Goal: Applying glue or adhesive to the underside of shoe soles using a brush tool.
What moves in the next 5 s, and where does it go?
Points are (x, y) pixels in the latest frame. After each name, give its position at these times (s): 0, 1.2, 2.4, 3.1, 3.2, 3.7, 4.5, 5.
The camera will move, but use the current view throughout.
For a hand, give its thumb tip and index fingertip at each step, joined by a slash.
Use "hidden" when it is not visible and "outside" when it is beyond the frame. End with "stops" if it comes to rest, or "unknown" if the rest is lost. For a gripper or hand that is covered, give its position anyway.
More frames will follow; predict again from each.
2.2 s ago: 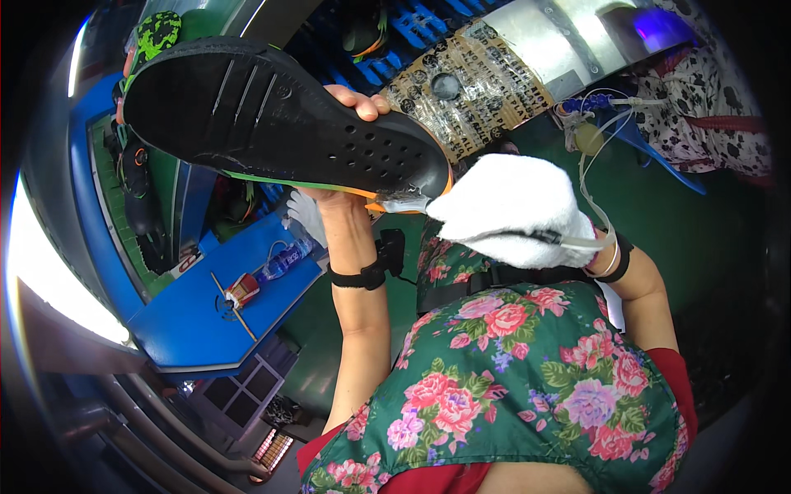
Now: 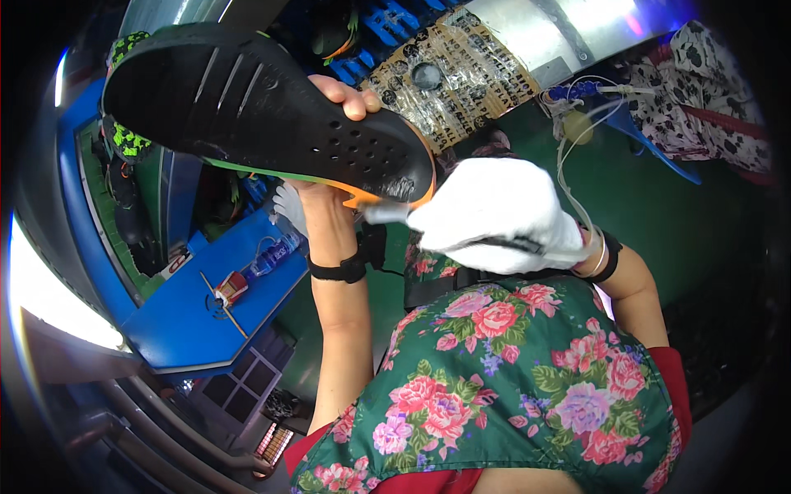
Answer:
glue brush with feed tube: (433, 222) (438, 231) (370, 113) (347, 166) (351, 113) (365, 191) (408, 181) (428, 230)
black shoe sole with orange and green rim: (266, 117) (357, 135) (349, 137) (339, 121) (334, 128) (285, 119) (278, 143) (289, 126)
left hand: (251, 135)/(326, 94) (303, 92)/(394, 79) (323, 161)/(394, 100) (333, 156)/(394, 107) (332, 154)/(393, 105) (297, 154)/(356, 84) (279, 146)/(331, 76) (260, 155)/(342, 68)
right hand: (454, 240)/(443, 235) (444, 239)/(434, 236) (403, 157)/(360, 137) (385, 181)/(347, 169) (386, 175)/(346, 154) (391, 210)/(355, 203) (417, 220)/(393, 212) (434, 241)/(414, 235)

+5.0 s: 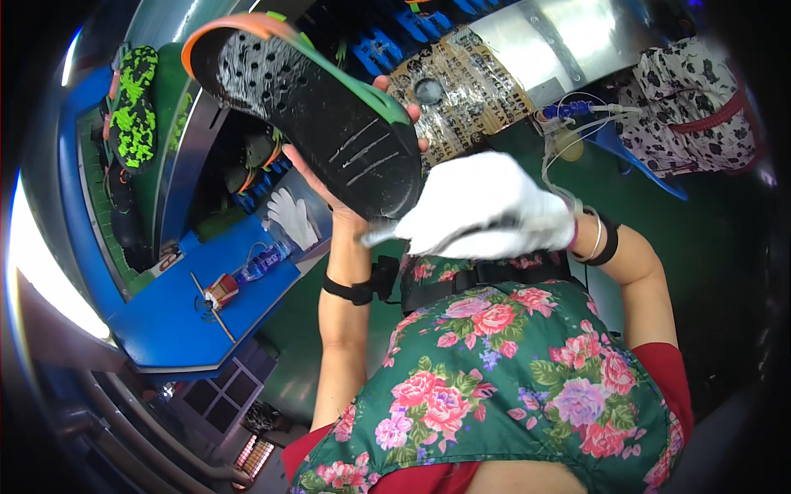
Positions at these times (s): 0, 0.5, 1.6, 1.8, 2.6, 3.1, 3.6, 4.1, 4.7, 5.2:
glue brush with feed tube: (433, 230) (432, 212) (418, 185) (470, 113) (466, 140) (512, 139) (634, 148) (640, 136) (582, 74) (424, 118)
black shoe sole with orange and green rim: (319, 117) (359, 116) (331, 178) (200, 280) (126, 217) (92, 228) hidden hidden hidden hidden
black shoe sole with orange and green rim: hidden hidden hidden hidden hidden hidden hidden hidden (381, 131) (399, 179)
left hand: (271, 151)/(358, 76) (300, 134)/(398, 92) (317, 185)/(379, 141) (234, 298)/(266, 194) (149, 188)/(120, 241) (194, 108)/(146, 113) unknown
right hand: (437, 241)/(419, 234) (453, 237)/(430, 233) (441, 174)/(428, 169) (492, 129)/(484, 104) (485, 138)/(474, 120) (531, 144)/(523, 126) (642, 168)/(651, 154) (644, 152)/(653, 142) (605, 91)/(602, 65) (448, 122)/(420, 92)

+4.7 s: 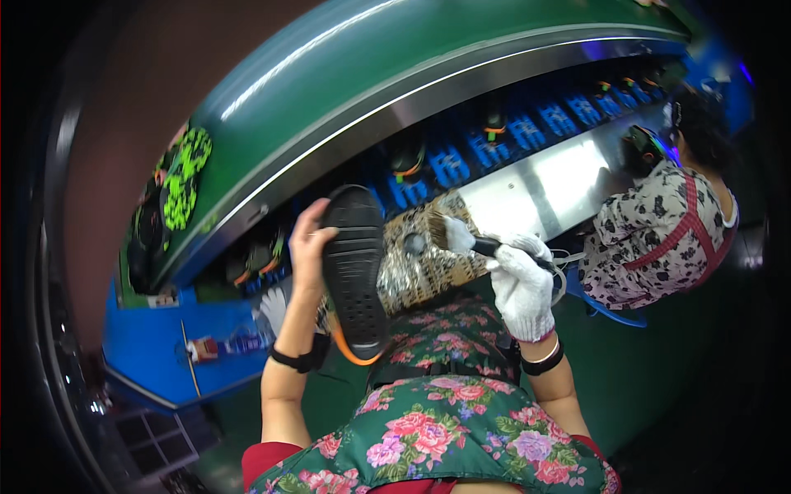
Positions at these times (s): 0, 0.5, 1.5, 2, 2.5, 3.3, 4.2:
glue brush with feed tube: (484, 246) (375, 270) (356, 235) (340, 296) (361, 292) (385, 305) (402, 304)
black shoe sole with orange and green rim: (353, 272) (360, 306) (361, 279) (347, 269) (347, 283) (339, 264) (336, 247)
left hand: (328, 230)/(318, 203) (321, 289)/(386, 285) (313, 287)/(357, 250) (308, 282)/(366, 254) (305, 286)/(366, 260) (291, 275)/(368, 255) (294, 264)/(356, 241)
right hand: (502, 256)/(501, 237) (387, 275)/(376, 254) (363, 269)/(347, 251) (351, 307)/(334, 293) (366, 321)/(352, 309) (383, 321)/(373, 310) (406, 313)/(407, 308)

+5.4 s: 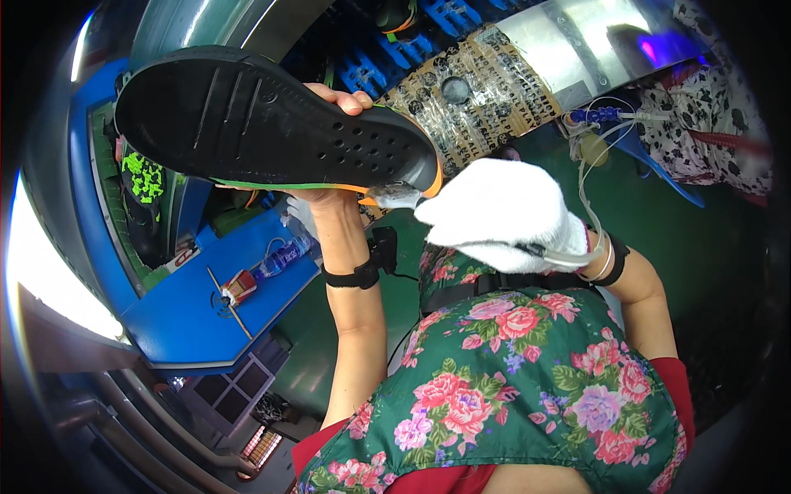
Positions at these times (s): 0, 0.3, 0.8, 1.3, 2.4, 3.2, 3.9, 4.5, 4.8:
glue brush with feed tube: (445, 212) (426, 215) (465, 186) (459, 201) (456, 242) (470, 174) (427, 133) (438, 134) (438, 136)
black shoe sole with orange and green rim: (278, 127) (291, 116) (293, 115) (291, 119) (397, 134) (401, 142) (436, 131) (394, 121) (369, 109)
left hand: (238, 176)/(312, 96) (232, 184)/(332, 79) (241, 171)/(331, 80) (260, 142)/(340, 96) (317, 115)/(416, 96) (336, 182)/(398, 141) (403, 169)/(459, 131) (356, 155)/(417, 113) (333, 147)/(399, 88)
right hand: (448, 239)/(431, 235) (444, 248)/(423, 242) (473, 210)/(463, 194) (468, 229)/(450, 222) (465, 253)/(458, 248) (472, 187)/(463, 174) (448, 193)/(399, 165) (451, 179)/(415, 160) (455, 181)/(433, 164)

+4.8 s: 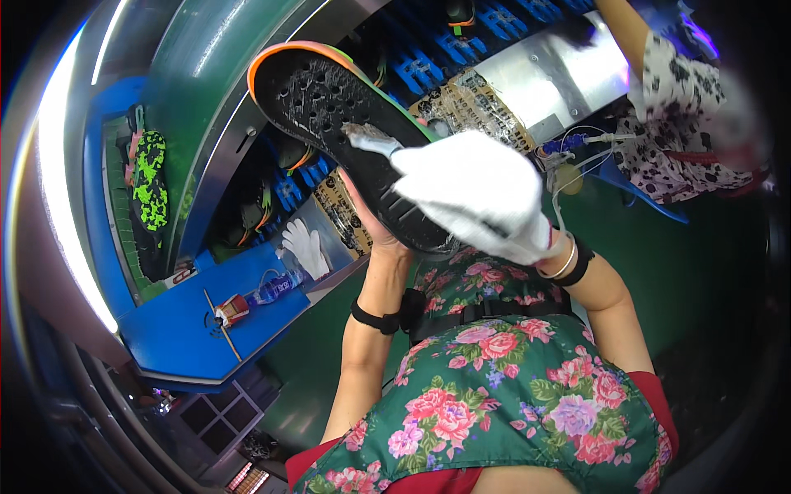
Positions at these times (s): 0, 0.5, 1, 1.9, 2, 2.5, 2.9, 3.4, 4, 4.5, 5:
glue brush with feed tube: (414, 161) (410, 217) (426, 210) (449, 255) (442, 243) (448, 259) (442, 264) (414, 204) (455, 170) (462, 174) (552, 169)
black shoe sole with orange and green rim: (361, 146) (361, 139) (341, 156) (364, 149) (364, 151) (411, 153) (399, 154) (394, 170) (173, 188) hidden hidden
left hand: (328, 178)/(388, 128) (329, 169)/(418, 119) (317, 173)/(376, 119) (310, 179)/(402, 123) (312, 175)/(407, 125) (346, 158)/(415, 143) (345, 157)/(418, 137) (354, 194)/(406, 168) (188, 222)/(202, 189) (173, 156)/(152, 173) outside
right hand: (429, 199)/(409, 183) (423, 237)/(404, 225) (437, 234)/(423, 218) (452, 274)/(447, 271) (452, 265)/(445, 261) (462, 292)/(442, 291) (455, 269)/(453, 262) (428, 211)/(405, 210) (468, 176)/(459, 156) (472, 179)/(464, 160) (565, 177)/(563, 161)

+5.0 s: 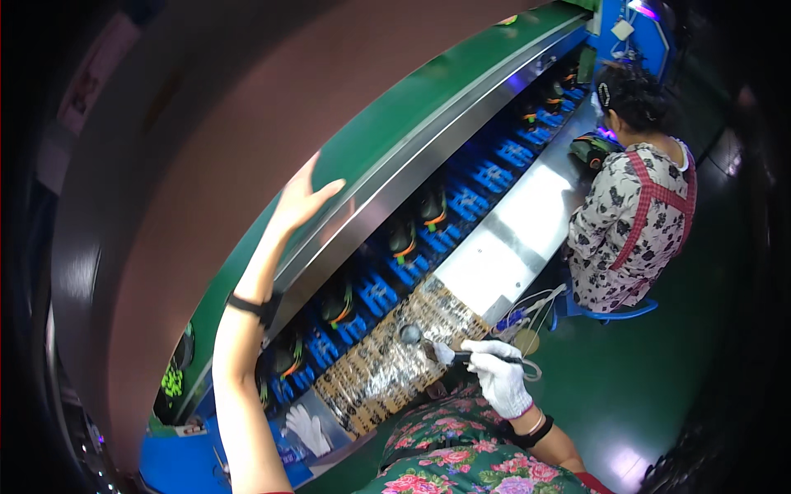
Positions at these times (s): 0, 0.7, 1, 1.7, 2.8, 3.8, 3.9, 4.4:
glue brush with feed tube: (467, 357) (545, 333) (522, 318) (427, 311) (343, 369) (358, 384) (365, 390) (369, 386)
black shoe sole with orange and green rim: hidden (421, 59) (375, 120) (344, 311) (378, 363) (369, 365) (363, 367) (355, 361)
left hand: (341, 187)/(314, 151) (419, 53)/(405, 57) (370, 118)/(362, 126) (330, 311)/(334, 299) (339, 382)/(375, 342) (336, 377)/(381, 348) (334, 377)/(379, 349) (326, 379)/(376, 353)
right hand: (479, 359)/(474, 349) (550, 341)/(546, 331) (531, 326)/(531, 315) (443, 312)/(436, 299) (359, 374)/(340, 370) (377, 402)/(357, 395) (375, 398)/(356, 389) (383, 402)/(362, 399)

